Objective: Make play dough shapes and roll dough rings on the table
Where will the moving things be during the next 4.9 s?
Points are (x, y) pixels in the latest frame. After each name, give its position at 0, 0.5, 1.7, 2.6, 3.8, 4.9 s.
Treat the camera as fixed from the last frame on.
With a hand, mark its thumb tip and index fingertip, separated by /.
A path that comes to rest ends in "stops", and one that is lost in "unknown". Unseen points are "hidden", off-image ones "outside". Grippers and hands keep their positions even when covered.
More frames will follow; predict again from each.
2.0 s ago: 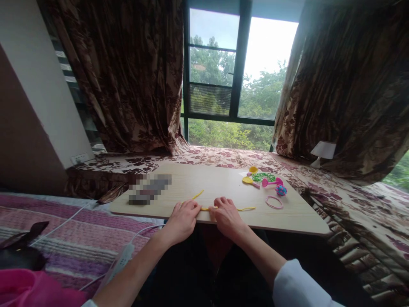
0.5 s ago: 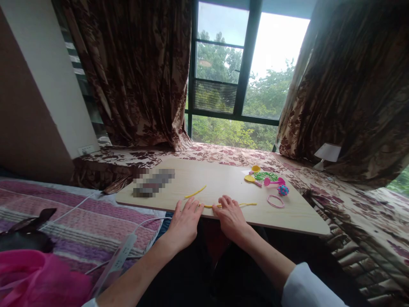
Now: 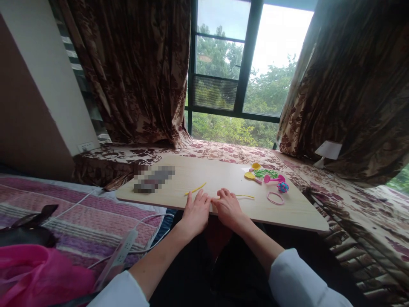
long yellow play dough strand: (214, 200) (215, 203) (218, 200) (224, 201) (223, 203) (219, 202)
left hand: (206, 212)/(212, 201) (208, 213)/(213, 203) (200, 201)/(207, 198) (202, 197)/(206, 199) (220, 209)/(222, 203) (204, 205)/(211, 198)
right hand: (217, 206)/(213, 205) (217, 209)/(214, 207) (243, 198)/(240, 200) (252, 200)/(247, 202) (225, 208)/(221, 205) (232, 212)/(224, 209)

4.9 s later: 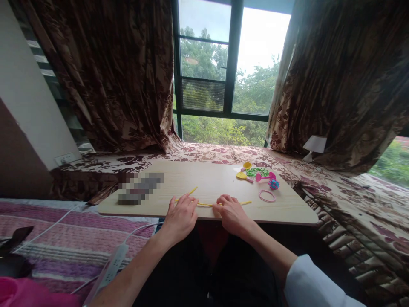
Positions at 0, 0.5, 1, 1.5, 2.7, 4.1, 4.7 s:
long yellow play dough strand: (209, 206) (199, 206) (229, 207) (230, 209) (231, 206) (201, 209) (226, 204)
left hand: (194, 211)/(201, 202) (186, 206)/(195, 199) (181, 221)/(194, 206) (181, 223)/(195, 207) (190, 219)/(199, 206) (190, 221)/(199, 210) (181, 214)/(193, 202)
right hand: (223, 215)/(216, 212) (211, 210)/(203, 205) (204, 212)/(200, 210) (207, 214)/(199, 211) (206, 211)/(201, 209) (209, 214)/(201, 212) (205, 214)/(198, 212)

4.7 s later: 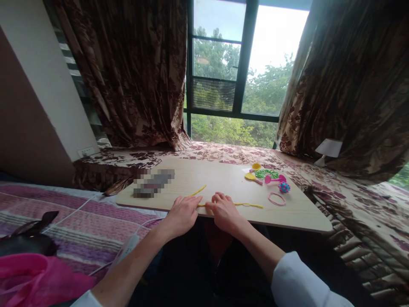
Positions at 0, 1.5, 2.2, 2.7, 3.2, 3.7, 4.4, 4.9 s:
long yellow play dough strand: (236, 204) (235, 202) (234, 202) (233, 201) (228, 202) (235, 199) (222, 201) (220, 203)
left hand: (193, 209)/(204, 199) (192, 218)/(202, 207) (190, 219)/(201, 207) (195, 214)/(203, 208) (200, 202)/(203, 201) (232, 207)/(234, 199) (200, 207)/(202, 206) (197, 213)/(200, 213)
right hand: (216, 211)/(209, 209) (212, 211)/(207, 207) (214, 215)/(208, 210) (215, 210)/(207, 205) (265, 205)/(255, 199) (250, 205)/(242, 202) (252, 197)/(249, 196) (251, 200)/(248, 199)

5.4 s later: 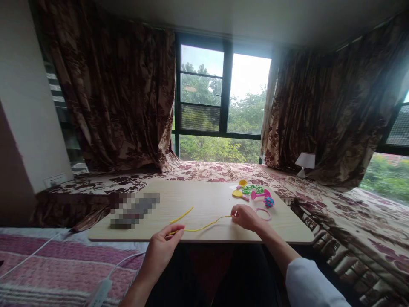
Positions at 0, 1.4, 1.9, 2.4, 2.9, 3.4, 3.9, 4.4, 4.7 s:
long yellow play dough strand: (204, 228) (209, 270) (211, 267) (212, 266) (211, 266) (211, 268) (209, 274) (217, 220) (216, 224)
left hand: (184, 231)/(184, 228) (208, 255)/(214, 251) (212, 255)/(218, 256) (213, 250)/(215, 265) (212, 251)/(216, 255) (214, 253)/(216, 258) (214, 255)/(216, 265) (218, 221)/(219, 224) (213, 227)/(217, 223)
right hand: (235, 218)/(233, 219) (220, 252)/(216, 251) (221, 252)/(218, 254) (220, 253)/(218, 255) (219, 255)/(215, 256) (218, 258)/(215, 260) (216, 260)/(215, 265) (224, 220)/(222, 221) (239, 225)/(229, 224)

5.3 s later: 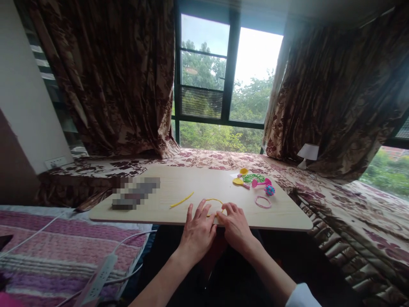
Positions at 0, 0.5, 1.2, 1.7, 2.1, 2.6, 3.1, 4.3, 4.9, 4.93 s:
long yellow play dough strand: (214, 206) (220, 203) (221, 200) (221, 201) (220, 201) (218, 207) (227, 206) (235, 212) (236, 208) (235, 207)
left hand: (217, 223)/(219, 213) (221, 226)/(222, 214) (220, 223)/(223, 212) (220, 221)/(223, 214) (220, 221)/(224, 216) (211, 217)/(218, 209) (219, 211)/(220, 216) (231, 224)/(233, 220) (231, 205)/(231, 207) (230, 203)/(231, 205)
right hand: (224, 221)/(217, 214) (225, 221)/(220, 219) (227, 219)/(223, 217) (228, 218)/(225, 218) (230, 218)/(225, 218) (232, 215)/(224, 213) (244, 210)/(231, 204) (251, 222)/(240, 215) (238, 211)/(232, 203) (236, 209)/(231, 204)

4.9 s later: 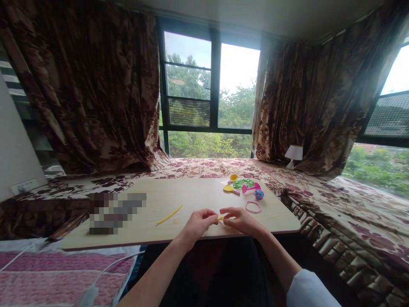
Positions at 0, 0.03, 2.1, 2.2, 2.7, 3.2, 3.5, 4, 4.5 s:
long yellow play dough strand: (221, 219) (220, 219) (268, 210) stops
short yellow play dough strand: (170, 216) (170, 216) (173, 210) (179, 211) (202, 221) (208, 224) (208, 222) stops
left hand: (218, 216)/(219, 218) (217, 214)/(218, 216) (172, 212)/(172, 214) (176, 212)/(177, 215) (196, 218)/(201, 210) (204, 252)/(208, 223) (204, 249)/(208, 221) (202, 248)/(208, 219) (203, 244)/(209, 217)
right hand: (225, 221)/(219, 213) (224, 220)/(218, 215) (245, 218)/(240, 218) (239, 217)/(234, 216) (221, 228)/(211, 222) (214, 255)/(209, 224) (214, 255)/(210, 220) (216, 249)/(211, 218) (217, 244)/(211, 215)

